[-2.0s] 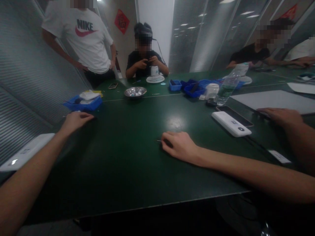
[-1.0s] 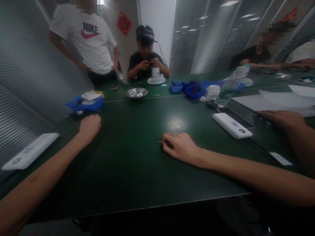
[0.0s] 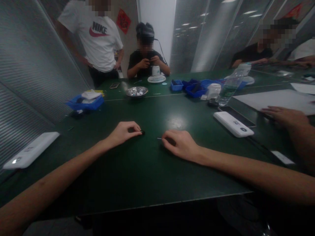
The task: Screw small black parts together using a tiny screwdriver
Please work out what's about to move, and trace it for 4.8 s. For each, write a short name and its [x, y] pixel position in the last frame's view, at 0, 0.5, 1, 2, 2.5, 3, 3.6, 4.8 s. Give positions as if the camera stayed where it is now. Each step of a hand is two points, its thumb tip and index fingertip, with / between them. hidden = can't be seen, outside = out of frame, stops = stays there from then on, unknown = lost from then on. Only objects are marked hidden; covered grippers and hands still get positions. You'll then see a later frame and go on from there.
tiny screwdriver: [164, 139] [162, 145] [161, 145] [164, 140] stops
small black plastic part: [142, 133] [150, 144] [151, 145] [92, 117] stops
left hand: [140, 134]/[139, 134] [152, 149]/[152, 144] [154, 152]/[158, 144] [92, 118]/[90, 115] [83, 121]/[83, 120] unknown
right hand: [165, 141]/[164, 141] [164, 148]/[164, 147] [163, 148]/[161, 147] [165, 142]/[164, 142] stops

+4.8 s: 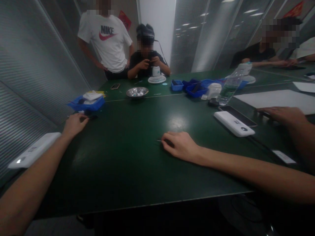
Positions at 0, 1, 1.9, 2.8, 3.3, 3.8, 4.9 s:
small black plastic part: [94, 117] [94, 117] [94, 117] [94, 117] [94, 117] [94, 117] [150, 145]
left hand: [89, 120]/[87, 119] [89, 113]/[88, 111] [94, 116]/[92, 116] [98, 120]/[95, 121] [90, 113]/[89, 115] unknown

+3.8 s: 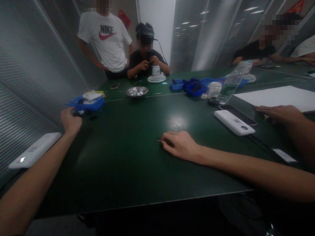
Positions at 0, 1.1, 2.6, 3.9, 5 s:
small black plastic part: [93, 118] [150, 144] [152, 147] [90, 119] [90, 119]

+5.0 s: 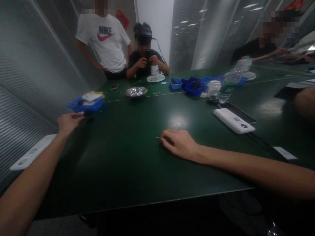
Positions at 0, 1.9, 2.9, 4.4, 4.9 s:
left hand: [83, 118]/[81, 116] [86, 119]/[83, 117] [88, 117]/[87, 117] [90, 118]/[89, 118] unknown

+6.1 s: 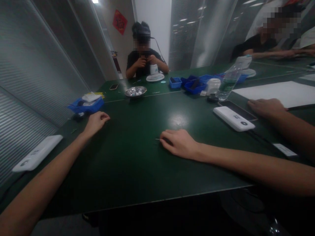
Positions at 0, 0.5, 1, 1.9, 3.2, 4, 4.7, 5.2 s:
left hand: [109, 118]/[109, 118] [103, 118]/[103, 116] [108, 123]/[109, 122] [94, 115]/[94, 115] [100, 116]/[98, 116] [102, 116]/[100, 115] [100, 117]/[97, 117] [101, 118]/[98, 118]

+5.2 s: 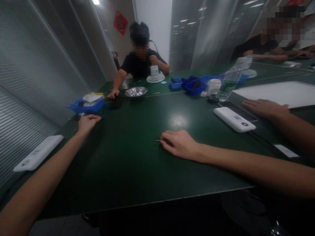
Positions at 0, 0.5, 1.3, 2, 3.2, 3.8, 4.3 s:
small black plastic part: [100, 120] [111, 122] [132, 125] [150, 142] [155, 148] [104, 119] [100, 120]
left hand: [101, 118]/[98, 119] [104, 119]/[100, 121] [131, 127]/[132, 126] [152, 146]/[155, 143] [154, 152]/[158, 148] [107, 121]/[106, 118] [96, 120]/[95, 116]

